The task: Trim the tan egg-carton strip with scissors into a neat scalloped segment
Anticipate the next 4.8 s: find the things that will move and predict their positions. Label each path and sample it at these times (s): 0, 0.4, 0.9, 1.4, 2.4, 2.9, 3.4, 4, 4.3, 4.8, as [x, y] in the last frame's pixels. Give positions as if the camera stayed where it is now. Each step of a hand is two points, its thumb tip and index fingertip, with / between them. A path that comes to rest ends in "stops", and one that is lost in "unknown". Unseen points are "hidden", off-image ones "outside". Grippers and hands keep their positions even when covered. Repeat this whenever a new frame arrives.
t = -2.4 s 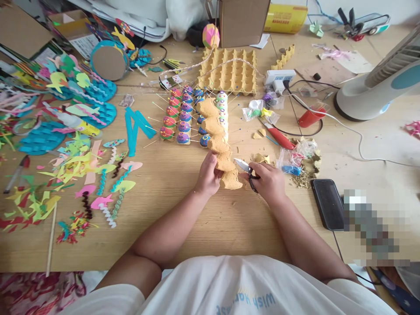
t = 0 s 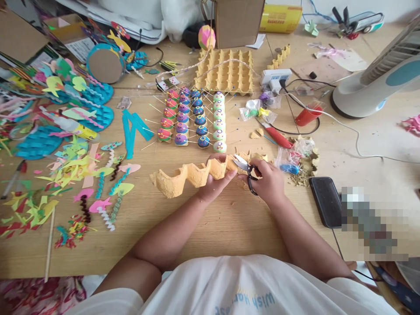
tan egg-carton strip: [197, 175] [197, 172] [198, 171] [201, 177] [199, 173] [199, 178] [200, 177] [216, 143] [224, 147] [229, 149]
left hand: [234, 171]/[226, 158] [234, 170]/[228, 158] [234, 171]/[228, 159] [236, 172]/[228, 160] [235, 170]/[230, 160] [235, 171]/[225, 158] [235, 171]/[226, 159] [229, 168]/[224, 153] [221, 160]/[228, 158] [223, 162]/[232, 158]
right hand: [238, 173]/[248, 166] [238, 173]/[248, 167] [239, 173]/[249, 167] [238, 173]/[249, 167] [240, 172]/[249, 167] [238, 174]/[247, 167] [239, 172]/[248, 167] [243, 168]/[252, 165] [243, 168]/[251, 164] [245, 166]/[251, 162]

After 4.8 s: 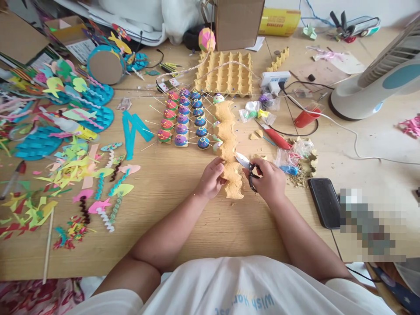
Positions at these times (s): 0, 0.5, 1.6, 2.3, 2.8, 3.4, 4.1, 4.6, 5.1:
tan egg-carton strip: [228, 151] [229, 152] [231, 152] [231, 152] [231, 154] [231, 150] [244, 166] [235, 167] [236, 172]
black-handled scissors: [250, 167] [251, 167] [250, 167] [250, 166] [250, 166] [249, 169] [269, 163] [258, 165] [252, 167]
left hand: [223, 163]/[232, 159] [223, 163]/[232, 160] [225, 163]/[234, 160] [226, 163]/[234, 160] [225, 162]/[233, 160] [226, 164]/[233, 160] [235, 171]/[242, 165] [228, 166]/[234, 157] [230, 171]/[236, 160]

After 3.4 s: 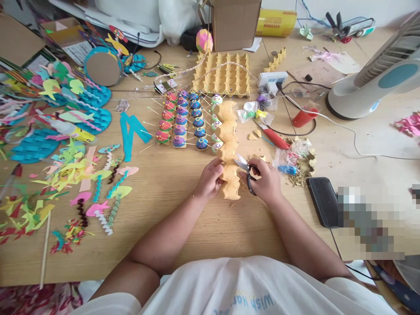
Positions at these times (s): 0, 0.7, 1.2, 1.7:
tan egg-carton strip: [229, 151] [243, 167] [234, 167] [235, 172]
black-handled scissors: [248, 169] [268, 163] [257, 166] [251, 167]
left hand: [224, 164]/[231, 160] [234, 172]/[241, 166] [227, 167]/[232, 158] [228, 171]/[235, 160]
right hand: [240, 171]/[247, 166] [247, 170]/[255, 162] [244, 168]/[249, 161] [244, 169]/[248, 164]

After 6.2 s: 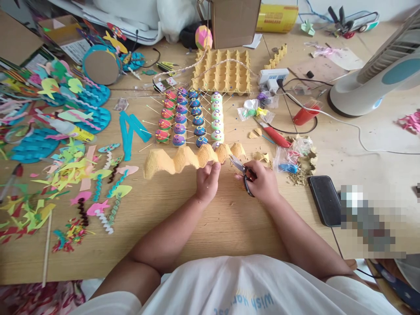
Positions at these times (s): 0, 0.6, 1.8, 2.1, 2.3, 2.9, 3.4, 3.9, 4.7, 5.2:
tan egg-carton strip: [196, 157] [221, 178] [244, 177] [234, 179] [227, 176] [223, 173] [222, 172] [223, 173] stops
black-handled scissors: [243, 171] [242, 172] [260, 164] [253, 168] [250, 167] [240, 172] [238, 171] [236, 173] [243, 172] [240, 172]
left hand: [217, 161]/[220, 162] [233, 171]/[220, 162] [229, 165]/[229, 152] [230, 163]/[239, 160] [218, 158]/[232, 160] [213, 155]/[223, 155] [212, 154]/[221, 155] [215, 154]/[224, 154] [216, 156]/[221, 155] [220, 158]/[223, 155]
right hand: [236, 174]/[243, 168] [233, 174]/[241, 170] [247, 166]/[246, 166] [238, 173]/[244, 170] [236, 173]/[242, 165] [235, 178]/[237, 170] [233, 179]/[236, 169] [231, 180]/[232, 170] [233, 176]/[237, 170] [234, 175]/[234, 175]

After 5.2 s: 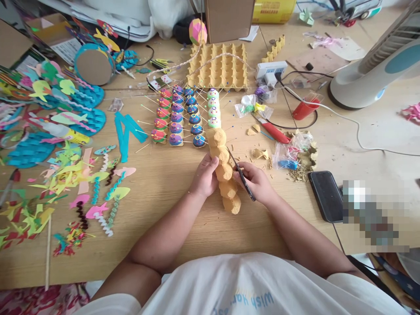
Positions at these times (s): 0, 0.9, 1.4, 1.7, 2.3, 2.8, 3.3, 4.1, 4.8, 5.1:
tan egg-carton strip: [224, 171] [224, 171] [225, 172] [225, 173] [223, 177] [214, 179] [219, 179] [222, 180] [220, 180] [219, 182]
black-handled scissors: [239, 171] [240, 170] [240, 171] [240, 171] [243, 167] [242, 165] [244, 162] [246, 160] [248, 160] [259, 160]
left hand: [217, 156]/[221, 153] [217, 156]/[221, 153] [219, 157]/[222, 154] [219, 157]/[222, 154] [212, 152]/[219, 154] [212, 150]/[219, 156] [215, 155]/[222, 159] [220, 156]/[224, 160] [217, 156]/[222, 161] [217, 157]/[221, 166]
right hand: [232, 174]/[233, 173] [230, 177]/[233, 173] [232, 174]/[232, 175] [231, 175]/[235, 178] [235, 172]/[237, 167] [235, 171]/[238, 163] [237, 168]/[242, 160] [239, 164]/[243, 157] [241, 163]/[246, 161] [246, 161]/[252, 155]

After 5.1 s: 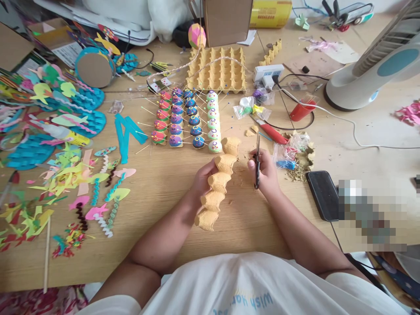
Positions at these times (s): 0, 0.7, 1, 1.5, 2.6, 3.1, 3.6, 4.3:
tan egg-carton strip: [219, 182] [222, 178] [210, 155] [197, 152] [176, 148] stops
black-handled scissors: [257, 160] [273, 154] [270, 155] [259, 160] [237, 170] stops
left hand: [216, 157]/[221, 166] [228, 165]/[231, 165] [235, 177]/[236, 166] [212, 159]/[220, 147] [213, 161]/[210, 149] stops
right hand: [244, 161]/[250, 155] [262, 155]/[266, 148] [255, 161]/[259, 151] [239, 167]/[248, 160] [232, 177]/[233, 168] [233, 176]/[233, 168] [236, 175]/[233, 167] [236, 173]/[235, 166]

